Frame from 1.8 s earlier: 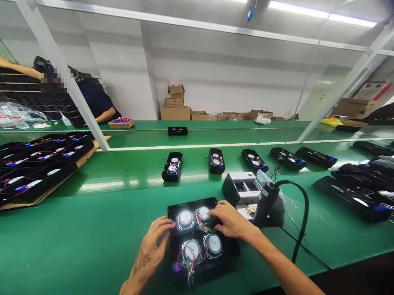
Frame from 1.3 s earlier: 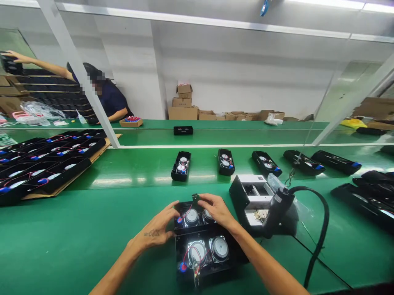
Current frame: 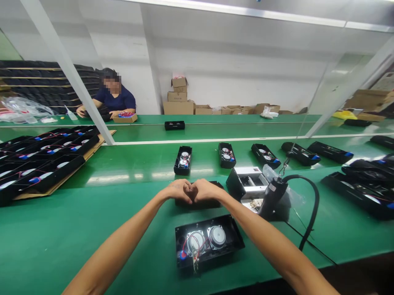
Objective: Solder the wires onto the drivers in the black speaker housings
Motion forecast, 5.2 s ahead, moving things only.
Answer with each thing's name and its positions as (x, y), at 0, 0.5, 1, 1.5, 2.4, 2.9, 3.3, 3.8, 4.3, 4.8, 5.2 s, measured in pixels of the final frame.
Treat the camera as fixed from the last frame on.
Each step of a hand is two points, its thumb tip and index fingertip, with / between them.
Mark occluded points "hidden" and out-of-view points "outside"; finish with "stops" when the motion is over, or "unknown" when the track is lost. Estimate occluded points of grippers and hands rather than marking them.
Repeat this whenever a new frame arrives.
black corded electric screwdriver: (273, 197) (273, 197) (273, 197) (273, 197) (272, 195) (325, 200) (296, 197) (244, 187) (256, 191) (270, 195) (304, 200)
left hand: (192, 205)/(186, 197) (192, 201)/(184, 194) (191, 202)/(184, 195) (191, 202)/(186, 195) (188, 209)/(192, 209) (187, 208)/(191, 208) (188, 209)/(192, 209) (188, 209)/(192, 209) (188, 209)/(192, 208) (189, 207)/(192, 207) (192, 202)/(195, 203)
right hand: (197, 203)/(195, 199) (194, 201)/(197, 195) (195, 201)/(197, 196) (195, 202)/(195, 195) (262, 198)/(267, 198) (298, 192)/(305, 191) (263, 189)/(270, 189) (226, 186)/(230, 185) unknown

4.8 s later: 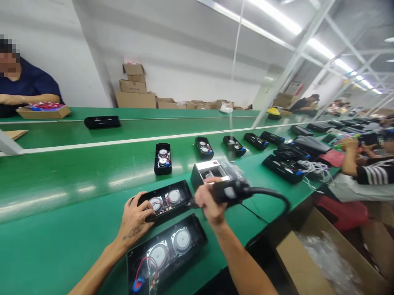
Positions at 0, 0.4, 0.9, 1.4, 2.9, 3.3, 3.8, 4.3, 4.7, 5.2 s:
black corded electric screwdriver: (223, 193) (250, 188) (186, 189) (200, 183) (180, 180) (259, 179) (250, 181) (255, 167) (250, 181) (195, 185)
left hand: (152, 215)/(155, 215) (155, 209)/(158, 209) (156, 211)/(160, 208) (156, 210)/(159, 209) (157, 209)/(161, 207) (154, 209)/(157, 208) (154, 209)/(156, 208) (154, 208)/(156, 208) (154, 209)/(156, 208) (157, 209)/(159, 209)
right hand: (203, 187)/(208, 182) (231, 182)/(239, 184) (166, 188)/(172, 182) (177, 181)/(183, 176) (157, 184)/(167, 180) (232, 174)/(240, 173) (229, 179)/(235, 177) (245, 161)/(253, 161) (230, 178)/(237, 178) (172, 188)/(179, 182)

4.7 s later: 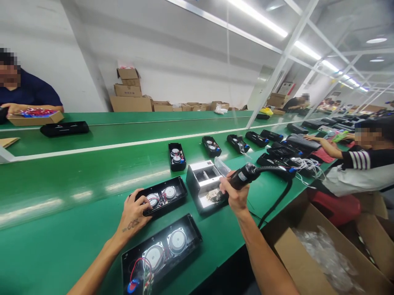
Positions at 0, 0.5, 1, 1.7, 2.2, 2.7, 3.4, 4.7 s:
black speaker housing with two drivers: (161, 197) (153, 200) (147, 201) (147, 200) (147, 199) (147, 199) (152, 198) (125, 168)
black speaker housing with two drivers: (164, 250) (164, 250) (164, 250) (164, 250) (164, 250) (164, 250) (164, 250) (163, 239)
black corded electric screwdriver: (239, 179) (184, 186) (163, 188) (162, 186) (164, 185) (164, 186) (152, 189) (218, 189)
left hand: (148, 213)/(150, 212) (151, 213)/(153, 213) (152, 213)/(160, 205) (153, 211)/(159, 204) (153, 211)/(159, 203) (153, 212)/(159, 203) (152, 211)/(156, 204) (137, 274)/(139, 234)
right hand: (220, 178)/(227, 177) (162, 191)/(170, 184) (142, 194)/(151, 188) (141, 193)/(148, 188) (142, 193)/(149, 187) (143, 193)/(151, 188) (132, 198)/(145, 195) (155, 239)/(148, 235)

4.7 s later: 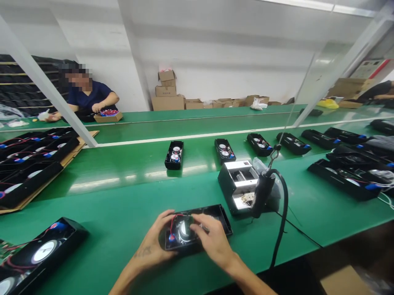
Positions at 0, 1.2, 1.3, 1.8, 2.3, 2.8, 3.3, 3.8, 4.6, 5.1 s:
black speaker housing with two drivers: (197, 228) (197, 216) (198, 216) (193, 207) (193, 208) (193, 207) (194, 206) (199, 209) stops
black corded electric screwdriver: (263, 193) (263, 193) (263, 193) (263, 193) (263, 193) (263, 193) (263, 193) (263, 193) (301, 198) (290, 193)
left hand: (174, 250)/(176, 217) (181, 231)/(187, 227) (181, 231)/(187, 228) (186, 217)/(179, 208) (186, 219)/(183, 209) (187, 219)/(185, 206) (186, 220)/(185, 204) (186, 229)/(183, 222) (183, 224)/(186, 224) (185, 221)/(188, 223)
right hand: (192, 226)/(186, 221) (199, 235)/(189, 232) (200, 234)/(190, 233) (192, 214)/(187, 208) (192, 216)/(190, 211) (191, 218)/(188, 211) (191, 219)/(188, 212) (195, 225)/(189, 218) (274, 188)/(281, 189) (259, 190)/(265, 186)

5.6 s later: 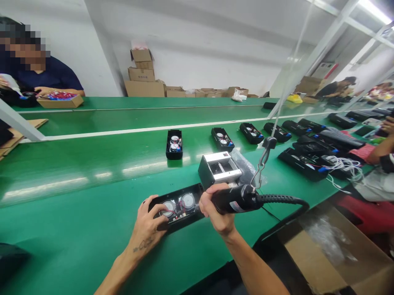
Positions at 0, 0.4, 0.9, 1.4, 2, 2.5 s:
black corded electric screwdriver: (233, 200) (225, 199) (220, 204) (271, 184) (227, 211) (198, 205)
left hand: (163, 220)/(167, 222) (163, 221)/(166, 223) (164, 220)/(166, 223) (165, 219)/(167, 222) (168, 220)/(171, 222) (168, 219)/(176, 216)
right hand: (204, 198)/(210, 194) (198, 199)/(204, 196) (190, 204)/(197, 203) (248, 174)/(258, 175) (192, 211)/(199, 204) (169, 209)/(177, 201)

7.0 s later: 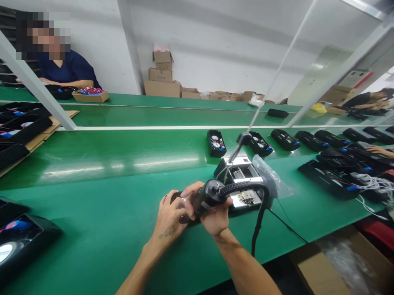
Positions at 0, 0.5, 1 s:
black corded electric screwdriver: (206, 197) (197, 193) (195, 197)
right hand: (237, 200)/(187, 201) (212, 188)/(179, 199) (211, 188)/(177, 203)

